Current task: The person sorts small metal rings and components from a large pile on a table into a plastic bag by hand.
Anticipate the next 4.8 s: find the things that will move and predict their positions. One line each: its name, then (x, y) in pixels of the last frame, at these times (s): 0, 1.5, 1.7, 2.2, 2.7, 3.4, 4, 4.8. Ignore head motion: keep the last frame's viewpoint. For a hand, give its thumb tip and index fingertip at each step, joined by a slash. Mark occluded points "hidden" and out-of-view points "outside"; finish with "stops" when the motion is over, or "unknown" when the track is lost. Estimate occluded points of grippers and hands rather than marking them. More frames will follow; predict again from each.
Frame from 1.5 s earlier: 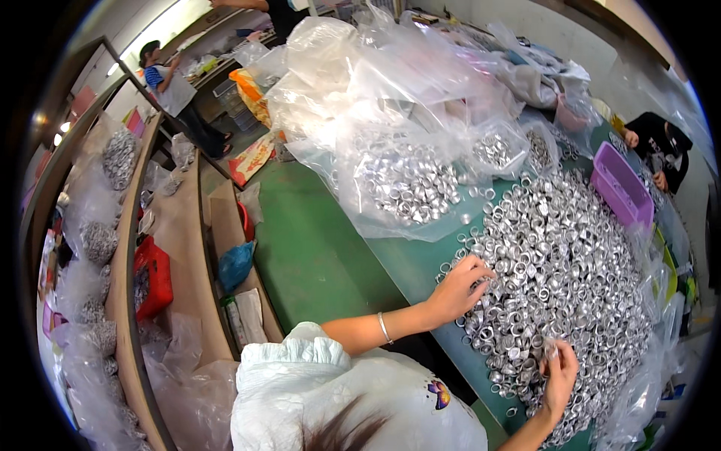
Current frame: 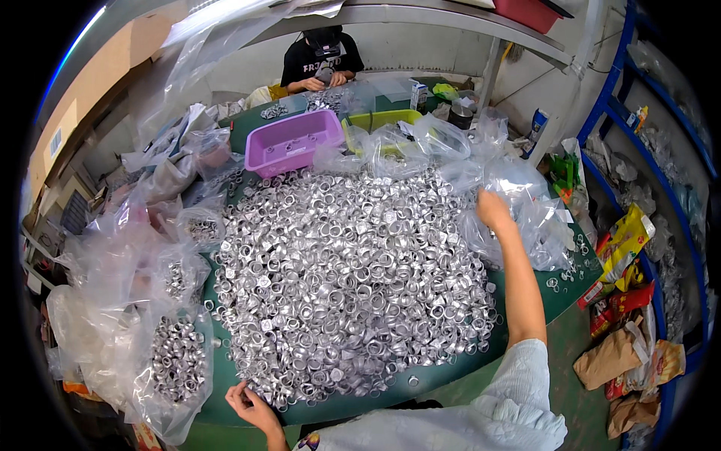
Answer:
clear plastic bag: (496, 214) (493, 201) stops
right hand: (478, 199)/(479, 195) (467, 186)/(463, 180) (454, 183)/(454, 176) (465, 186)/(466, 181) (445, 166)/(447, 167) (447, 162)/(440, 163) (446, 174)/(449, 174) (447, 176)/(447, 174)

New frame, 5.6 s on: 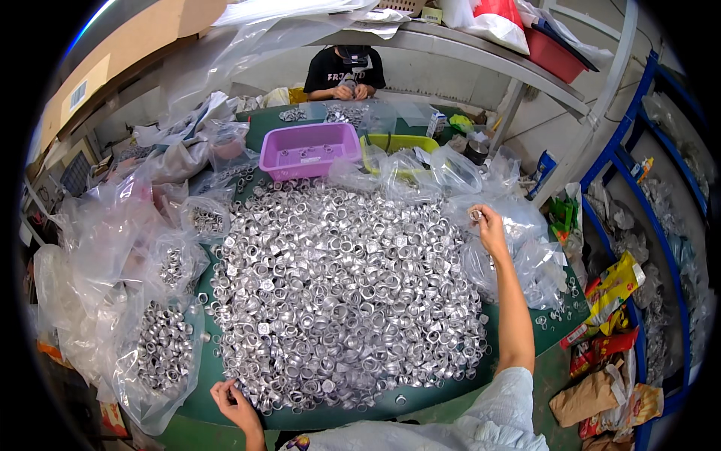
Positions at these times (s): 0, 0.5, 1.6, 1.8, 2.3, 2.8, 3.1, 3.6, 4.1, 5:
silver metal ring: (475, 214) (477, 200) hidden hidden hidden hidden hidden hidden hidden hidden
handful of silver rings: hidden hidden hidden hidden hidden (354, 315) (363, 312) (389, 296) (366, 301) (424, 362)
handful of silver rings: hidden hidden hidden hidden hidden hidden hidden (288, 373) (307, 369) (306, 350)
left hand: (232, 387)/(235, 383) (232, 386)/(235, 383) (232, 393)/(230, 384) (272, 391)/(263, 379) (294, 383)/(281, 367) (288, 348)/(280, 332) (304, 365)/(304, 356) (284, 364)/(295, 354) (317, 363)/(328, 346) (321, 352)/(317, 339)
right hand: (478, 216)/(469, 212) (474, 201)/(472, 199) (433, 300)/(427, 291) (353, 373)/(343, 366) (310, 364)/(298, 352) (359, 310)/(349, 297) (349, 311)/(351, 296) (389, 279)/(383, 282) (347, 303)/(357, 291) (422, 351)/(408, 336)

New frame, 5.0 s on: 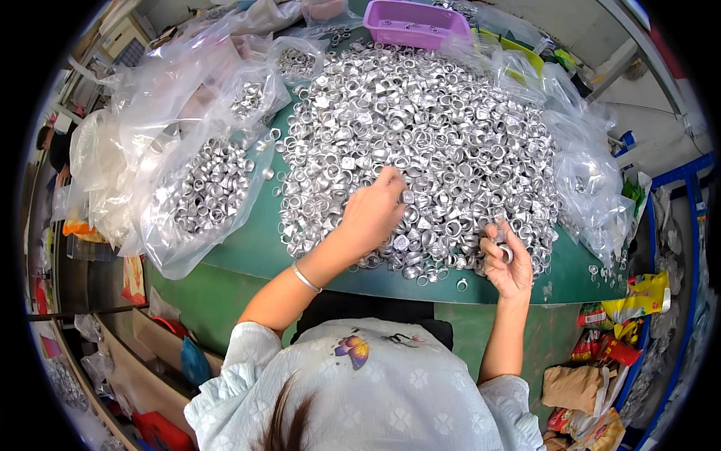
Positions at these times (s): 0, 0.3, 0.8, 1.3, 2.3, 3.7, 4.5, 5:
handful of silver rings: (502, 248) (522, 239) (524, 179) (520, 177) hidden hidden hidden hidden
handful of silver rings: (385, 201) (380, 179) (400, 230) (415, 232) (420, 239) (203, 163) hidden hidden
handful of silver rings: hidden hidden hidden hidden (530, 138) (442, 201) (449, 151) (477, 247)
handful of silver rings: hidden hidden hidden hidden hidden hidden (336, 178) (379, 237)
left hand: (401, 206)/(402, 191) (390, 176)/(396, 157) (415, 205)/(426, 205) (434, 212)/(448, 201) (435, 205)/(455, 204) (217, 154)/(210, 146) (351, 203)/(349, 181) (386, 255)/(390, 233)
right hand: (506, 235)/(495, 216) (521, 223)/(516, 208) (509, 177)/(515, 163) (519, 171)/(516, 159) (513, 135)/(511, 134) (436, 201)/(431, 191) (449, 147)/(439, 132) (460, 243)/(464, 237)

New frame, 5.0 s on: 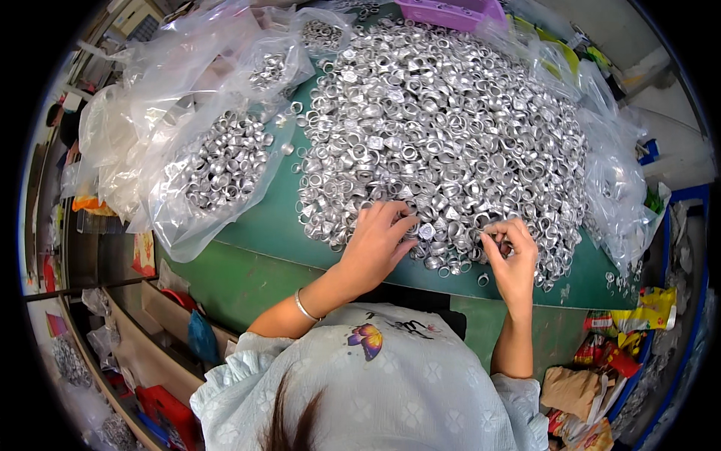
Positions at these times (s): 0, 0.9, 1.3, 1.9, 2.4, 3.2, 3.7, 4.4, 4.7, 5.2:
handful of silver rings: (504, 244) (564, 263) (564, 215) (579, 227) (596, 254) (547, 295) (533, 312) hidden hidden hidden
handful of silver rings: (403, 223) (443, 197) (503, 191) (546, 186) (563, 192) (487, 312) (498, 308) (421, 250) (194, 176) hidden
left hand: (409, 243)/(416, 221) (444, 202)/(448, 190) (511, 208)/(526, 189) (551, 199)/(552, 193) (569, 172)/(567, 186) (512, 307)/(510, 316) (519, 284)/(528, 305) (416, 225)/(432, 226) (192, 152)/(197, 152) (214, 146)/(199, 132)
right hand: (486, 238)/(491, 232) (576, 241)/(567, 253) (558, 210)/(565, 204) (573, 218)/(570, 216) (608, 243)/(603, 236) (541, 288)/(551, 286) (523, 308)/(533, 298) (553, 299)/(552, 292) (558, 293)/(560, 286) (548, 279)/(557, 272)

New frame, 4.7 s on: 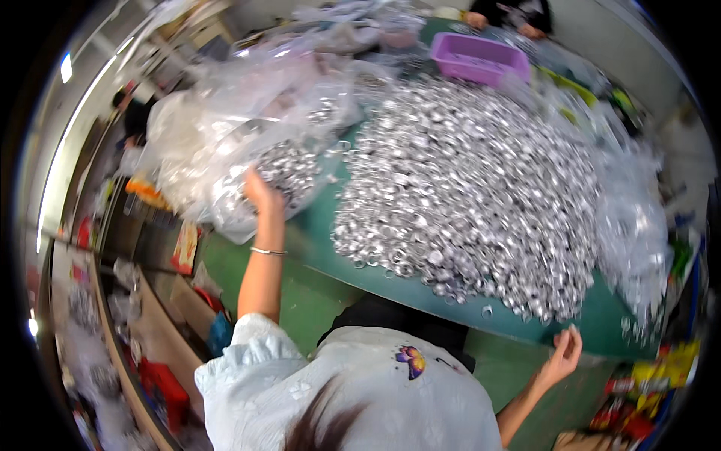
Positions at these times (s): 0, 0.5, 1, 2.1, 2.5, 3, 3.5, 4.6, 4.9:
handful of silver rings: hidden (561, 322) (564, 340) (565, 320) (587, 339) (591, 292) (599, 322) (542, 324) hidden
handful of silver rings: hidden hidden hidden (512, 321) (541, 297) (540, 302) (570, 293) (523, 313) (531, 320)
left hand: (259, 164)/(263, 166) (278, 165)/(268, 150) (505, 308)/(520, 300) (528, 316)/(534, 314) (542, 308)/(556, 299) (534, 307)/(550, 304) (562, 293)/(575, 292) (548, 289)/(557, 309) (544, 299)/(551, 308)
right hand: (567, 337)/(571, 331) (559, 323)/(568, 315) (559, 337)/(568, 325) (561, 313)/(567, 308) (597, 335)/(597, 325) (591, 286)/(596, 283) (612, 313)/(611, 302) (534, 321)/(545, 309) (583, 293)/(589, 285)

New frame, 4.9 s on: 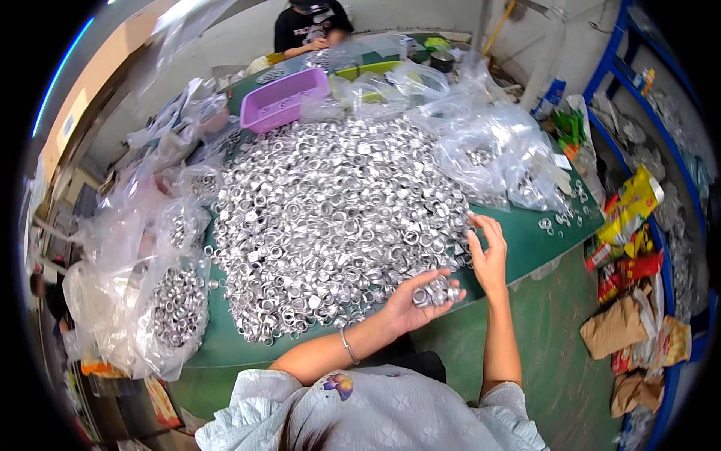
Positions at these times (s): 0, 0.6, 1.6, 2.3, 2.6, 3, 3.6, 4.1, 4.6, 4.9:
handful of silver rings: (435, 294) (362, 313) (385, 321) (389, 323) (390, 322) (384, 319) (383, 316) (190, 304) hidden hidden
thin silver ring: hidden (487, 235) (502, 232) stops
thin silver ring: hidden hidden (483, 246) (449, 283) (443, 285) (504, 249) hidden hidden (498, 253) (498, 253)
silver metal ring: hidden hidden hidden hidden hidden hidden (477, 218) (472, 261) (444, 275) (389, 308)
left hand: (433, 270)/(447, 272) (353, 289)/(367, 293) (378, 298)/(392, 302) (384, 298)/(402, 302) (384, 299)/(402, 302) (375, 296)/(394, 296) (375, 295)/(395, 291) (175, 301)/(180, 295) (157, 309)/(158, 305) (322, 299)/(346, 298)
right hand: (468, 238)/(468, 227) (489, 240)/(494, 234) (487, 245)/(482, 248) (457, 276)/(449, 279) (451, 277)/(447, 277) (509, 243)/(512, 243) (475, 226)/(480, 209) (478, 254)/(466, 247) (446, 262)/(435, 260) (378, 309)/(376, 301)

